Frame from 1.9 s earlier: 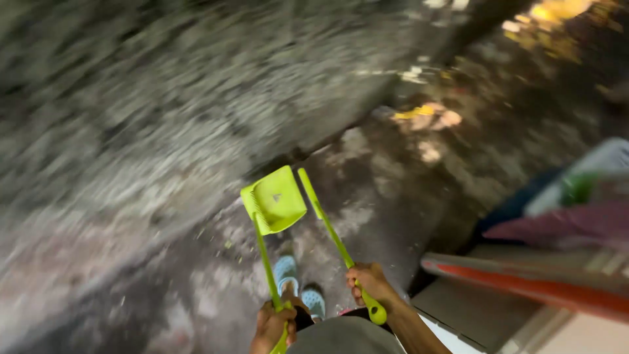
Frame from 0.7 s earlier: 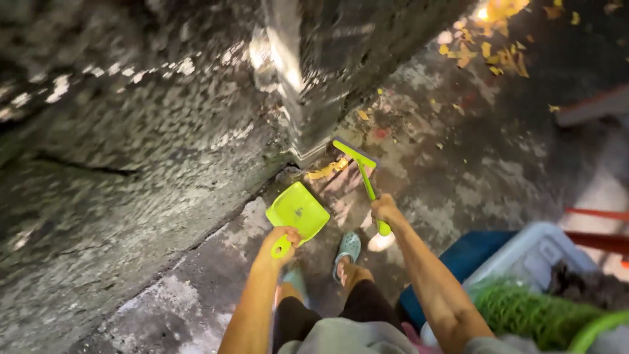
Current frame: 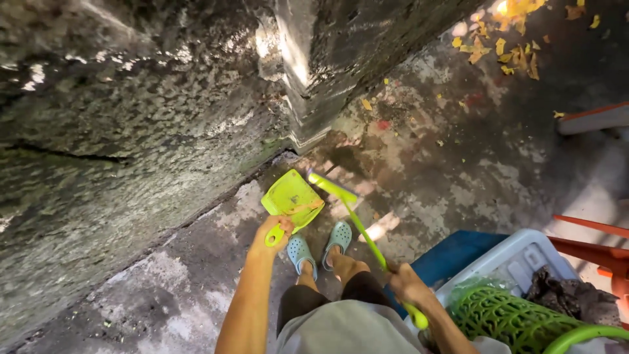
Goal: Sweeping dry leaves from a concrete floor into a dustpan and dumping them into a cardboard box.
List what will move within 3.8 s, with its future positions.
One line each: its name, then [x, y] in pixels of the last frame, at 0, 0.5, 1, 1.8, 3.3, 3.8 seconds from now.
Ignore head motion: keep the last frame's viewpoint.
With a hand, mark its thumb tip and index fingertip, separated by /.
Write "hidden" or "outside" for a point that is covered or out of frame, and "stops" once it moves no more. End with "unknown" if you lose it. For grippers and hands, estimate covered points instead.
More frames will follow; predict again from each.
lime green long-handled dustpan: [292, 202] [333, 176] [380, 134] [382, 127] [403, 111] [402, 113]
lime green broom with purple bristles: [356, 220] [411, 173] [458, 90] [429, 119] [463, 92] [478, 121]
left hand: [285, 218]/[283, 219] [328, 199]/[327, 200] [372, 147]/[372, 145] [373, 148]/[372, 148] [397, 137]/[396, 138] [395, 136]/[394, 138]
right hand: [386, 274]/[382, 270] [441, 224]/[435, 212] [458, 117]/[463, 121] [460, 155]/[456, 147] [488, 130]/[481, 121] [527, 155]/[510, 145]

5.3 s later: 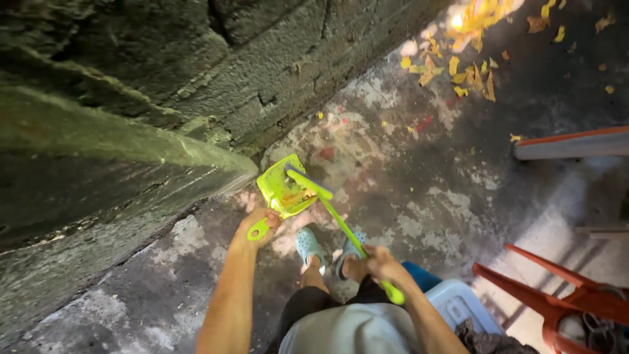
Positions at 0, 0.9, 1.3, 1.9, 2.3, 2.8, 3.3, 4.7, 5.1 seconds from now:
lime green long-handled dustpan: [285, 189] [306, 170] [294, 175] [303, 173] [304, 170] [299, 170] [307, 172] [399, 126] [406, 118]
lime green broom with purple bristles: [336, 216] [380, 176] [341, 176] [377, 159] [350, 148] [363, 170] [364, 187] [443, 153] [482, 152]
left hand: [276, 214]/[274, 212] [295, 191]/[297, 189] [289, 197]/[290, 194] [292, 202]/[294, 201] [292, 202]/[294, 202] [284, 202]/[288, 200] [299, 210]/[294, 212] [382, 154]/[380, 156] [385, 150]/[385, 154]
right hand: [367, 263]/[360, 247] [411, 206]/[409, 193] [369, 203]/[366, 197] [398, 198]/[394, 207] [350, 185]/[347, 193] [380, 218]/[378, 231] [398, 245]/[391, 240] [452, 197]/[453, 192] [509, 211]/[501, 197]

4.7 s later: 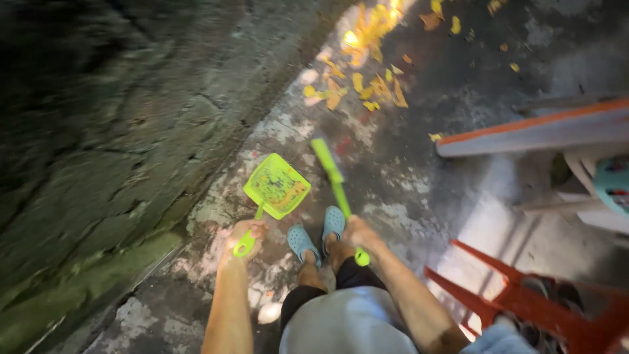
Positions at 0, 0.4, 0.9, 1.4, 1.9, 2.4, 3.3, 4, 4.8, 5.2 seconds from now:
lime green long-handled dustpan: [276, 187] [282, 177] [327, 138] [367, 118] [334, 175] [301, 217] [348, 99] [353, 82] [381, 39] [392, 28]
lime green broom with purple bristles: [339, 192] [353, 202] [468, 133] [441, 92] [399, 120] [355, 141] [404, 34] [427, 54] [499, 45] [453, 1]
left hand: [263, 222]/[262, 224] [265, 217]/[266, 221] [307, 182]/[309, 185] [368, 176]/[370, 179] [372, 293]/[373, 277] [355, 311]/[354, 300] [374, 183]/[380, 179] [369, 145]/[373, 147] [388, 91]/[390, 94] [388, 73]/[390, 77]
right hand: [354, 236]/[355, 230] [380, 264]/[380, 243] [466, 170]/[462, 166] [462, 115]/[458, 113] [450, 138]/[435, 129] [386, 139]/[378, 138] [433, 31]/[432, 36] [468, 54]/[461, 55] [516, 64]/[519, 69] [472, 26]/[475, 29]

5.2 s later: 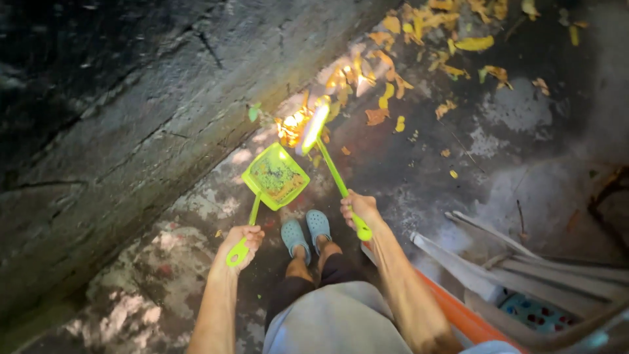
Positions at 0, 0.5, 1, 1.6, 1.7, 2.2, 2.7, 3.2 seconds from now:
lime green long-handled dustpan: [274, 178] [293, 171] [311, 156] [292, 153] [286, 156] [282, 159] [274, 163] [274, 158]
lime green broom with purple bristles: [332, 168] [417, 200] [476, 174] [387, 89] [387, 96] [361, 123] [340, 123] [367, 126]
pile of dry yellow leaves: [303, 125] [303, 125] [303, 125] [303, 125] [303, 125] [312, 98] [299, 106] [301, 103]
left hand: [258, 226]/[258, 231] [259, 221]/[263, 225] [292, 211]/[295, 214] [284, 210]/[288, 211] [283, 208]/[286, 211] [283, 185]/[282, 187] [281, 185]/[280, 185] [278, 189]/[277, 190]
right hand: [347, 197]/[347, 203] [419, 232]/[415, 228] [468, 197]/[468, 207] [411, 124]/[409, 124] [413, 127]/[411, 130] [378, 150]/[384, 151] [379, 142]/[372, 132] [422, 153]/[416, 144]

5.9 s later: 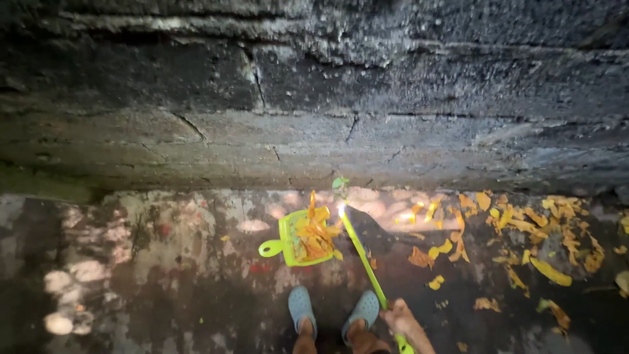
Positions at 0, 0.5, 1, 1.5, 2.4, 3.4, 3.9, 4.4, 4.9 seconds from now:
lime green long-handled dustpan: [303, 238] [303, 238] [303, 238] [296, 231] [320, 239] [292, 244] [293, 245] [295, 247] [289, 249]
lime green broom with purple bristles: [365, 261] [368, 273] [371, 252] [357, 267] [357, 278] [353, 266] [366, 280] [375, 288] [351, 286]
pile of dry yellow leaves: [316, 233] [316, 233] [316, 233] [308, 233] [327, 240] [304, 243] [304, 244] [306, 246] [300, 247]
right hand: [379, 312]/[383, 309] [384, 324]/[387, 318] [380, 301]/[383, 300] [391, 347]/[393, 324] [369, 328]/[364, 324] [373, 330]/[380, 320] [395, 348]/[394, 329] [383, 335]/[381, 337] outside/[371, 344]

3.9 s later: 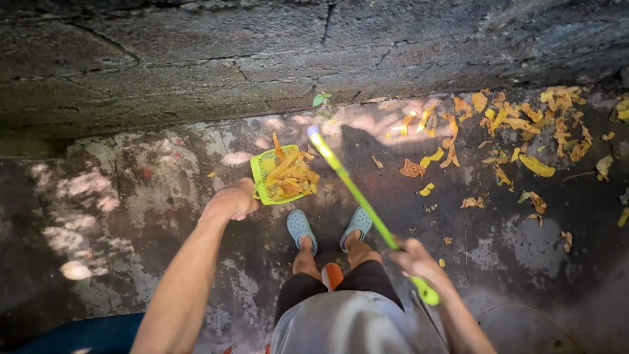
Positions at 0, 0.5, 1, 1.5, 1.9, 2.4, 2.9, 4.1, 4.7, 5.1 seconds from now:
lime green long-handled dustpan: [278, 176] [281, 178] [274, 181] [271, 177] [264, 175] [255, 178] [256, 178] [171, 218] outside outside
lime green broom with purple bristles: [361, 199] [370, 204] [347, 206] [335, 216] [332, 205] [322, 198] [337, 208] [242, 198] outside outside
pile of dry yellow leaves: [291, 173] [294, 175] [286, 176] [284, 174] [274, 172] [266, 177] [268, 178] [179, 213] outside outside
left hand: [254, 204]/[249, 202] [246, 204]/[241, 207] [241, 210]/[235, 211] [240, 210]/[234, 206] [235, 209]/[231, 205] [229, 212]/[220, 215] [238, 217]/[241, 208] [216, 263]/[213, 267] [11, 288]/[3, 295] outside
right hand: [392, 255]/[390, 239] [380, 244]/[378, 246] [377, 265]/[369, 255] [338, 249]/[338, 253] [359, 255]/[354, 247] [340, 240]/[345, 226] [350, 248]/[350, 241] [279, 225]/[279, 215] outside/[9, 234] outside

